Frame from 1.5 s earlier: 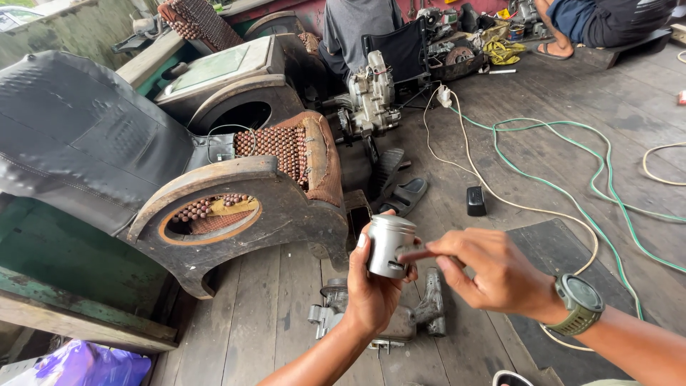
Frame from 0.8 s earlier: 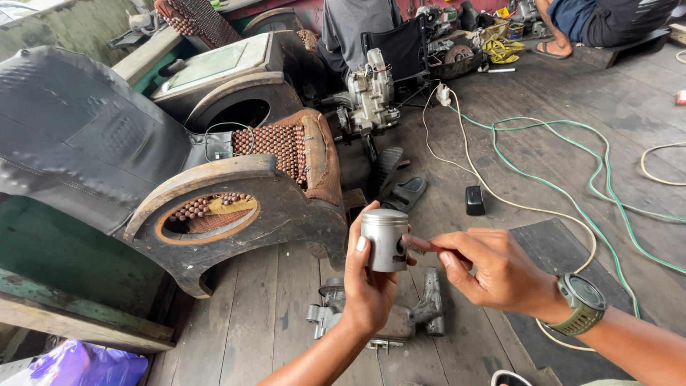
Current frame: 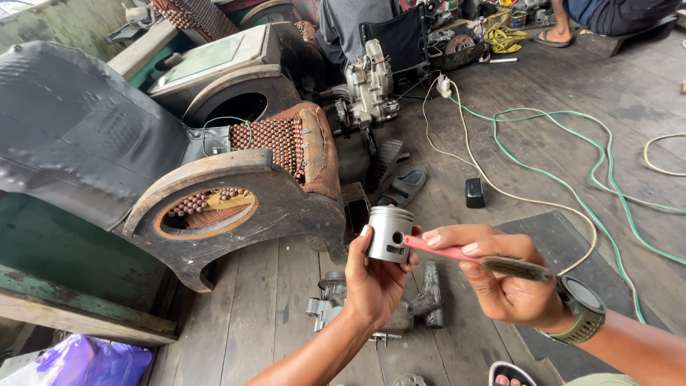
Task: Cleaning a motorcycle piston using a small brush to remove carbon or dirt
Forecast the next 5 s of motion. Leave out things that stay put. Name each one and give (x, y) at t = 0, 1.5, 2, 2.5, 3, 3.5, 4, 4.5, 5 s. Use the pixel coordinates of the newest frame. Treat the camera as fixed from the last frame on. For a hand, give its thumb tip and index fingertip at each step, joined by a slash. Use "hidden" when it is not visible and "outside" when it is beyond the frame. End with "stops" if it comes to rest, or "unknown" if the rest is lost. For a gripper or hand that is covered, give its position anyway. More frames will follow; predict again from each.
silver motorcycle piston: (390, 235) (402, 236) (405, 239) (406, 240) (410, 240) (407, 238) (413, 241) (408, 240) (406, 237)
small red-handled brush: (476, 257) (467, 242) (460, 252) (458, 255) (468, 253) (461, 250) (453, 248) (465, 250) (487, 236)
left hand: (366, 229)/(396, 216) (381, 235)/(402, 205) (381, 240)/(403, 205) (384, 239)/(405, 209) (388, 240)/(409, 210) (383, 236)/(414, 215) (391, 238)/(416, 219) (386, 238)/(408, 209) (384, 239)/(401, 201)
right hand: (462, 267)/(472, 249) (456, 253)/(461, 234) (448, 268)/(444, 256) (453, 269)/(452, 253) (447, 267)/(465, 246) (458, 262)/(449, 257) (453, 265)/(445, 228) (451, 265)/(454, 247) (471, 249)/(478, 229)

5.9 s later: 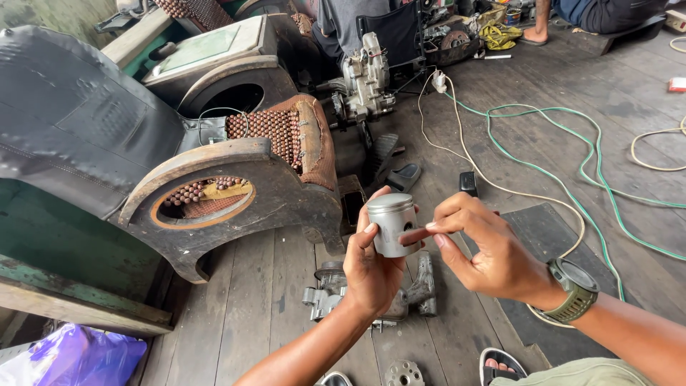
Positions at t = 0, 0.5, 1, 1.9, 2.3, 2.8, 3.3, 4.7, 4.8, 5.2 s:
small red-handled brush: (429, 231) (443, 214) (430, 235) (437, 219) (438, 218) (427, 231) (438, 208) (435, 223) (434, 214) (436, 208)
left hand: (370, 227)/(382, 187) (374, 230)/(379, 188) (375, 234)/(380, 189) (374, 234)/(384, 191) (374, 234)/(384, 190) (371, 234)/(390, 192) (370, 235)/(387, 191) (407, 253)/(398, 193) (396, 250)/(396, 194) (381, 245)/(405, 199)
right hand: (437, 234)/(431, 229) (454, 215)/(450, 221) (440, 228)/(434, 236) (449, 225)/(443, 220) (448, 221)/(442, 213) (438, 233)/(432, 232) (448, 216)/(446, 215) (445, 225)/(440, 216) (445, 222)/(449, 212) (441, 221)/(442, 207)

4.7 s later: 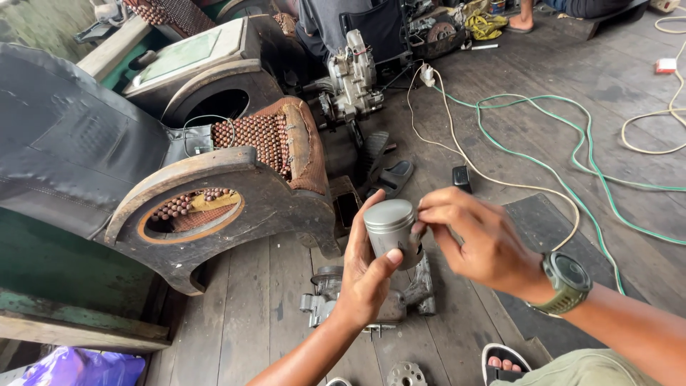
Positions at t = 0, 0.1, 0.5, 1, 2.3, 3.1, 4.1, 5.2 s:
small red-handled brush: (421, 224) (420, 215) (421, 209) (425, 215) (424, 222) (419, 228) (426, 218) (427, 220)
left hand: (395, 257)/(383, 195) (384, 254)/(382, 195) (369, 250)/(391, 201) (373, 250)/(386, 197) (381, 253)/(384, 197) stops

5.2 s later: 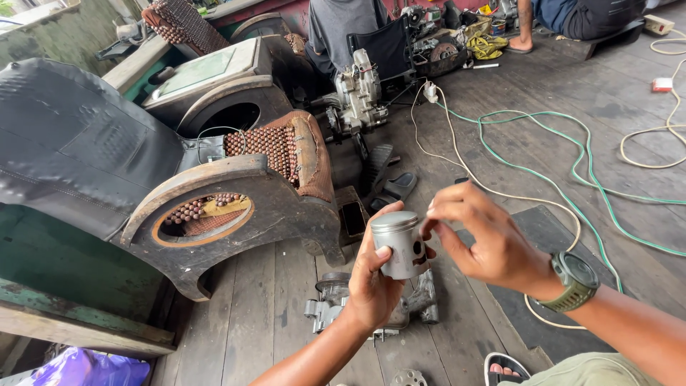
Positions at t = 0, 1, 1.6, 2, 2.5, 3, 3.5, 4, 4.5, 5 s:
silver motorcycle piston: (399, 244) (399, 244) (400, 246) (403, 243) (403, 247) (401, 246) (389, 242) (387, 249) (410, 264) (395, 258)
small red-handled brush: (431, 223) (433, 219) (432, 221) (434, 222) (435, 220) (433, 232) (414, 211) (414, 220) (453, 239) (420, 228)
left hand: (385, 254)/(399, 205) (383, 253)/(398, 203) (370, 236)/(396, 204) (382, 238)/(403, 202) (385, 241)/(401, 207) (388, 243)/(401, 207) (372, 237)/(390, 203) (363, 240)/(385, 204) (392, 256)/(406, 209) (370, 248)/(392, 216)
right hand: (439, 231)/(432, 213) (442, 225)/(434, 209) (441, 228)/(433, 213) (443, 230)/(435, 213) (442, 222)/(437, 207) (438, 239)/(436, 224) (423, 218)/(417, 202) (421, 227)/(418, 213) (453, 250)/(460, 238) (427, 236)/(429, 228)

